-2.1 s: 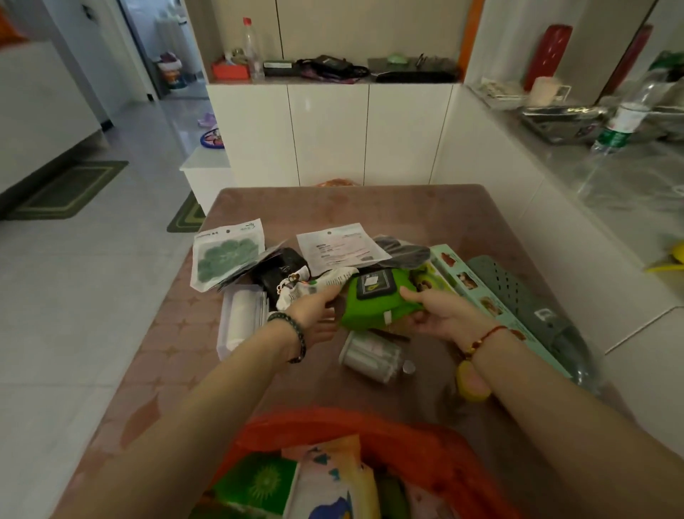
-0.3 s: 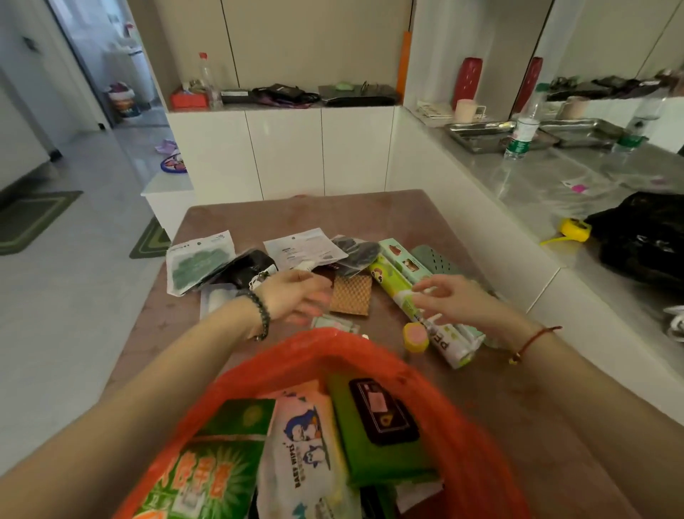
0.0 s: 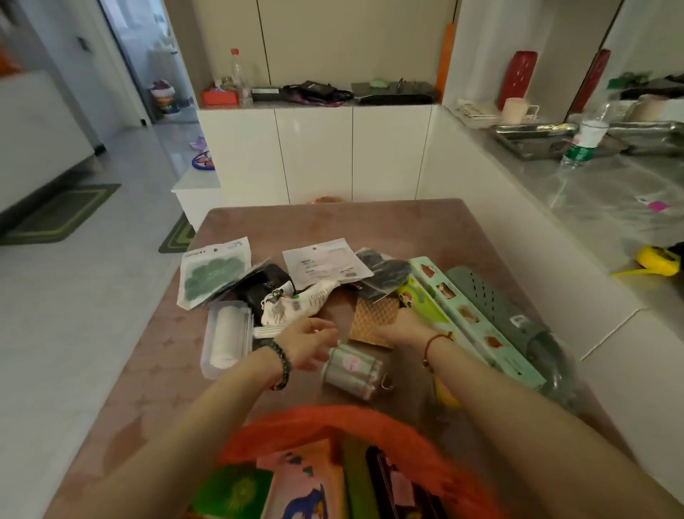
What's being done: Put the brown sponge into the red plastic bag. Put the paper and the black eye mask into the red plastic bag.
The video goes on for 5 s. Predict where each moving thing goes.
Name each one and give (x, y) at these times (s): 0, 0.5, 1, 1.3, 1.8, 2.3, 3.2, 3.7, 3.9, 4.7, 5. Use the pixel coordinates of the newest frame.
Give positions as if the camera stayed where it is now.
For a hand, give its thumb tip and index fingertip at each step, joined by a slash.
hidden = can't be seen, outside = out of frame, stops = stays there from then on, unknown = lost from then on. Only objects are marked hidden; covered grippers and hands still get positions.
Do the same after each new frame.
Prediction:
brown woven sponge: (373, 320) (365, 313) (295, 422) (223, 496) (235, 452) stops
packaged black eye masks: (237, 281) (237, 281) (237, 281) (237, 281) (237, 281) (237, 281) (213, 271) (181, 307) (187, 310) (69, 295) (79, 296)
white printed packet with pink item: (326, 263) (326, 263) (326, 263) (326, 263) (326, 263) (326, 263) (326, 263) (317, 262) (316, 231) (111, 320) (108, 327)
red plastic bag: (342, 460) (342, 460) outside outside outside (312, 435) stops
left hand: (337, 329)/(340, 328) (314, 304)/(318, 312) (265, 516)/(278, 397) (174, 444)/(186, 427) (161, 452)/(163, 464) (166, 289)/(179, 295) (205, 273)/(218, 266) (171, 307)/(177, 300) (178, 309)/(183, 303) (100, 329)/(100, 324) (93, 336)/(102, 331)
right hand: (373, 330)/(382, 333) (365, 321)/(367, 320) (299, 454)/(301, 416) (271, 502)/(234, 453) outside/(183, 492) (244, 299)/(228, 259) (217, 305)/(201, 279) (337, 278)/(336, 280) (336, 228)/(340, 232) (192, 246)/(198, 244) (204, 279)/(219, 278)

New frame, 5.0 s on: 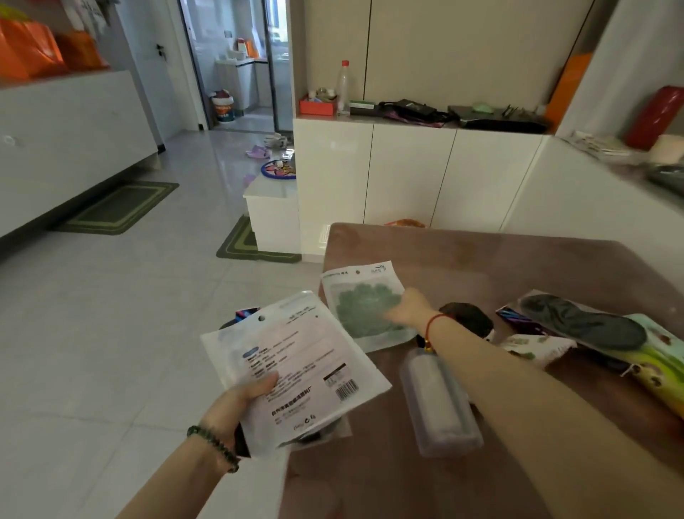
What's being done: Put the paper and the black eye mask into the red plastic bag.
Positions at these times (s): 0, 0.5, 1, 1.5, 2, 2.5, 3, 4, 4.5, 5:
packaged black eye masks: (246, 319) (263, 308) (279, 276) hidden hidden hidden hidden hidden hidden hidden
white printed packet with pink item: (297, 369) (310, 360) (332, 333) (434, 316) (474, 340) hidden hidden hidden hidden hidden
packet with green flower-shaped mat: (368, 307) (369, 304) (408, 204) (494, 341) (521, 359) (634, 345) hidden hidden hidden hidden
packaged black eye mask: (575, 324) (575, 324) (575, 324) (575, 324) (624, 290) outside hidden hidden hidden hidden
left hand: (286, 382)/(293, 375) (296, 371)/(303, 364) (325, 331)/(333, 327) (528, 348)/(504, 331) (569, 373)/(551, 359) outside unknown
right hand: (379, 314)/(390, 313) (375, 322)/(405, 316) (460, 213)/(478, 202) (669, 307)/(654, 273) outside outside unknown

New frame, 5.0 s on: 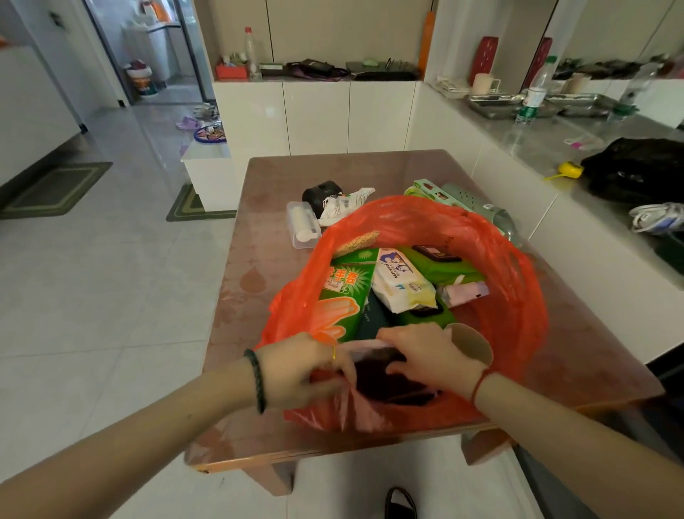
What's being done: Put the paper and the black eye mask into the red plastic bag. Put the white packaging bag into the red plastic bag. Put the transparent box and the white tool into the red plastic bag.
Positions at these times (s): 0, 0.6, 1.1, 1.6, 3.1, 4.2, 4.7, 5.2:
packaged black eye mask: (385, 372) (388, 354) stops
white printed pouch: (345, 205) (345, 205) (345, 205) (345, 205) (443, 222) (393, 286) (399, 275) (399, 275)
red plastic bag: (406, 316) (385, 324) (377, 302) (377, 302) (390, 334) (399, 309) (379, 318) (379, 318)
left hand: (347, 381)/(355, 385) (336, 318)/(333, 323) (369, 170)/(380, 182) (332, 174)/(337, 182) (381, 233)/(366, 192) (359, 193)/(356, 215) (307, 208)/(286, 205) (308, 208)/(298, 220)
right hand: (382, 364)/(381, 342) (453, 318)/(454, 319) (467, 191)/(467, 187) (365, 197)/(355, 177) (432, 210)/(428, 180) (398, 232)/(381, 222) (342, 212)/(337, 200) (336, 217)/(328, 216)

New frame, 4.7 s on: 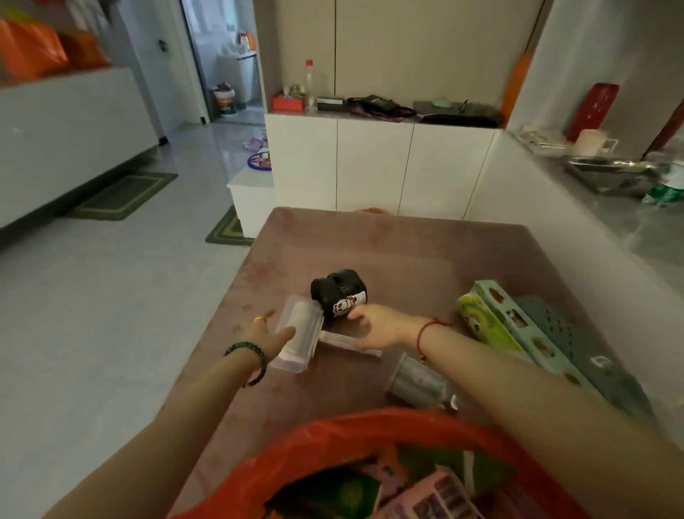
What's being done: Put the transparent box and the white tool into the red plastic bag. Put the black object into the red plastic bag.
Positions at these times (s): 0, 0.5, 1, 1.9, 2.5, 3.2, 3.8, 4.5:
white lint roller with transparent case: (297, 333) (294, 331) (350, 359) outside stops
black roll with label: (339, 293) (339, 293) (339, 293) (339, 293) (337, 293) (385, 291) outside outside
red plastic bag: (374, 471) (374, 471) (374, 471) (374, 471) (374, 471) (374, 471) (341, 500) outside
left hand: (295, 326)/(271, 310) (297, 325)/(286, 332) outside/(320, 368) (200, 424)/(208, 429) (334, 275)/(314, 266) (399, 291)/(388, 300) outside outside
right hand: (347, 344)/(347, 313) (342, 338)/(332, 330) (427, 449)/(414, 421) outside (331, 297)/(358, 263) (387, 260)/(404, 249) outside outside

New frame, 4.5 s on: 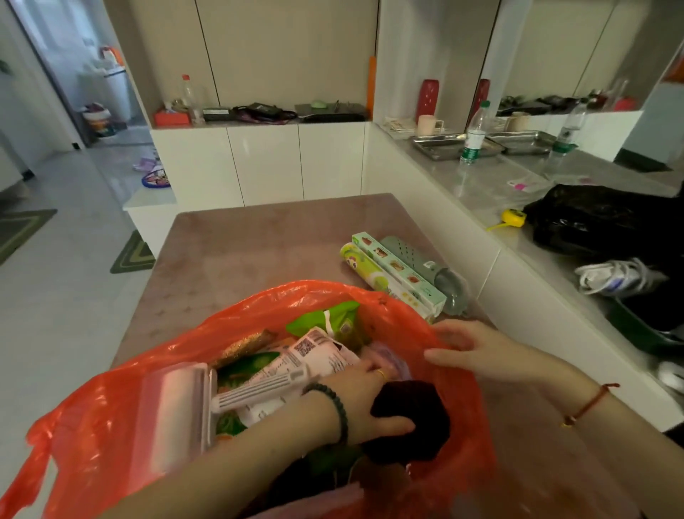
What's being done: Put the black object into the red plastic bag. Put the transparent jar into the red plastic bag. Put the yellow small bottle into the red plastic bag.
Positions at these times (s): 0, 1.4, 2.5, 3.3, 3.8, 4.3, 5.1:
black roll with label: (408, 422) (405, 402) stops
transparent pale green jar: hidden (318, 239) (366, 338) stops
small bottle with yellow lid: (380, 301) (380, 301) (380, 301) (380, 301) (380, 310) (377, 218) (352, 430)
red plastic bag: (278, 407) (304, 346) (298, 401) (304, 409) stops
left hand: (413, 421)/(394, 372) (318, 219)/(313, 232) (316, 283)/(309, 278) (343, 268)/(332, 292) (390, 277)/(375, 283) (381, 206)/(383, 195) (322, 416)/(331, 362)
right hand: (420, 353)/(415, 341) (321, 264)/(315, 215) (350, 305)/(350, 310) (398, 287)/(382, 289) (369, 321)/(376, 300) (361, 233)/(376, 194) (337, 440)/(341, 408)

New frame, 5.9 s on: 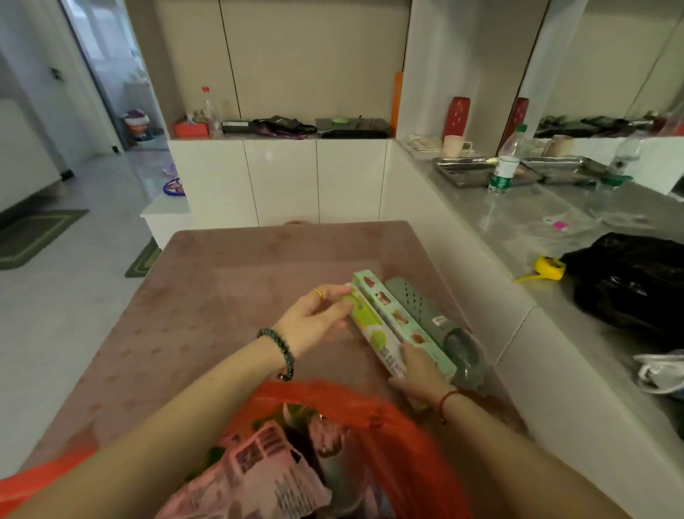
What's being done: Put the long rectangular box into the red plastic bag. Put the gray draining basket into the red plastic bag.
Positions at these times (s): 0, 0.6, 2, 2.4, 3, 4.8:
green and white cling film roll: (381, 338) (417, 248) (251, 436) (257, 350) stops
long pale green rectangular box: (404, 322) (404, 322) (404, 322) (404, 322) hidden (393, 290)
red plastic bag: (299, 455) (299, 455) (277, 466) (307, 449) (291, 403) (270, 378)
left hand: (349, 299)/(357, 293) (169, 473)/(201, 383) outside unknown
right hand: (388, 379)/(398, 350) (383, 344)/(405, 285) outside/(297, 414) outside/(412, 509) (365, 338)/(353, 353) (400, 333)/(409, 339)

